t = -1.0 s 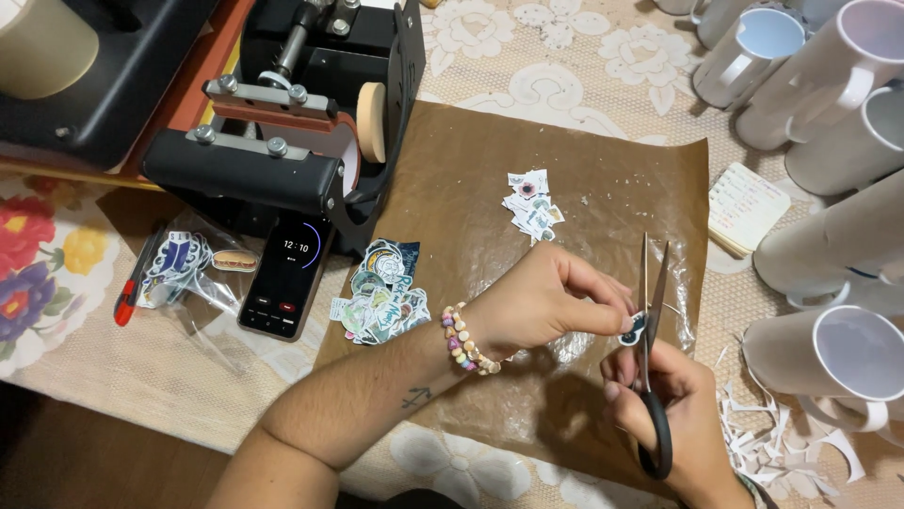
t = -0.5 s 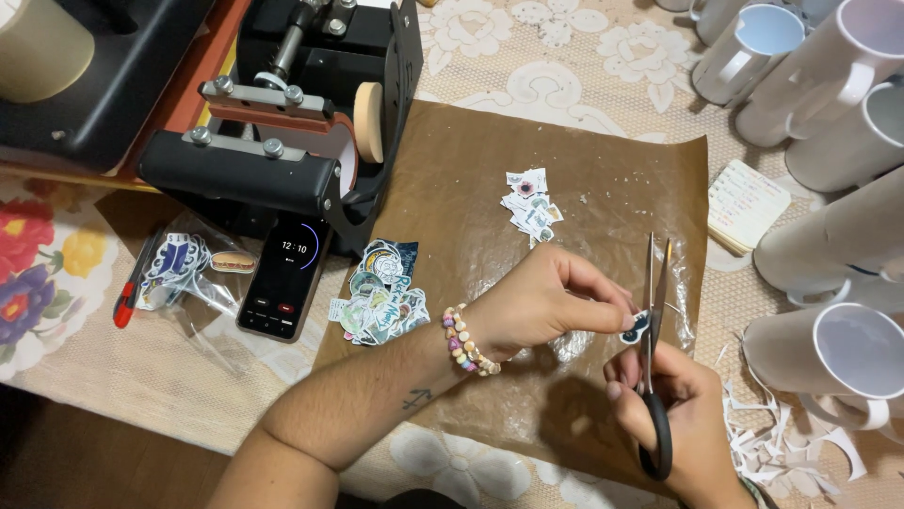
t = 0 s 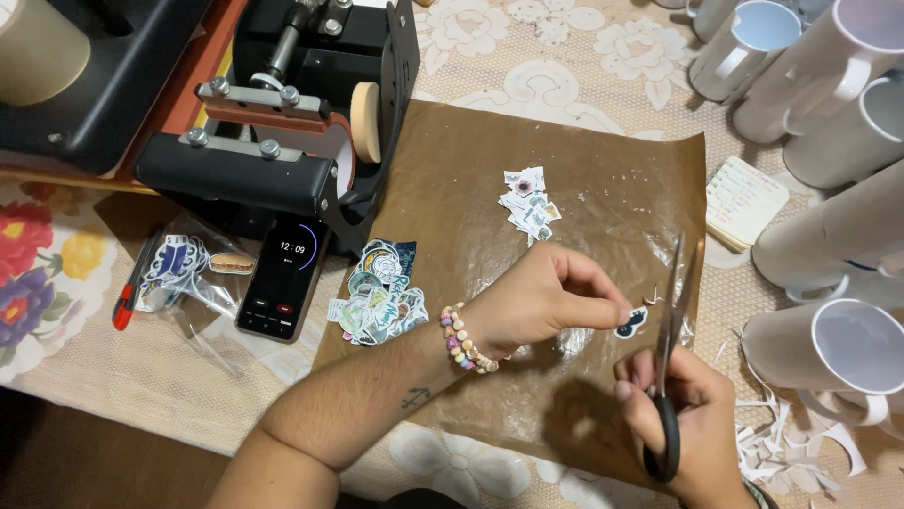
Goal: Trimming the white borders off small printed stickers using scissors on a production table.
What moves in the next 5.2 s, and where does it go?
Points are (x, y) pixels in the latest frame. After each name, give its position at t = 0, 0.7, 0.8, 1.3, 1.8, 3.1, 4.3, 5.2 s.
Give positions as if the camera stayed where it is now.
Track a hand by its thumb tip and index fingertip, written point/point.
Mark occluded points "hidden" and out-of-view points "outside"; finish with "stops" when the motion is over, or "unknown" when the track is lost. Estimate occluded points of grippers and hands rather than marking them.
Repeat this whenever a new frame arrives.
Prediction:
black-handled scissors: (662, 356) (695, 332) (692, 329) (654, 342) (637, 335) (638, 329) stops
small dark teal sticker with white border: (631, 322) (631, 324) (633, 324) (637, 295) (635, 297) stops
left hand: (626, 317)/(628, 317) (624, 318)/(642, 296) (625, 323)/(646, 298) (630, 292)/(627, 292) (628, 295)/(623, 296) (624, 292)/(621, 296) stops
right hand: (619, 384)/(643, 396) (633, 337)/(662, 342) (631, 333)/(662, 338) (600, 359)/(619, 362) (587, 355)/(606, 365) (586, 352)/(605, 361) (586, 351)/(608, 364) (585, 353)/(611, 365)

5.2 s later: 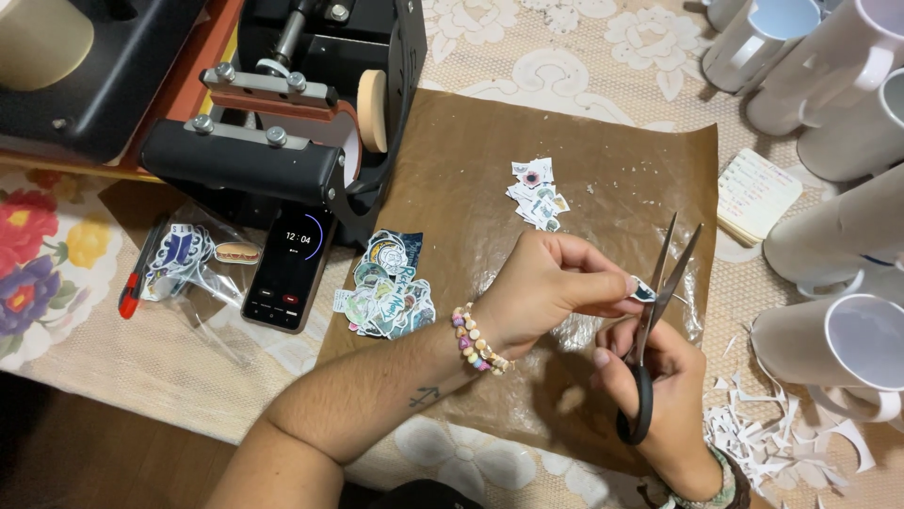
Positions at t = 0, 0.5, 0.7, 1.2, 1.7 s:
small dark teal sticker with white border: (643, 291) (640, 298) (638, 299) (638, 301) (576, 253)
left hand: (634, 289)/(629, 290) (636, 291)/(633, 290) (638, 291)/(632, 289) (641, 291)/(635, 292) (592, 229)/(587, 242)
right hand: (596, 350)/(623, 362) (602, 367)/(622, 378) (601, 368)/(620, 381) (601, 371)/(619, 384) (610, 344)/(623, 358)

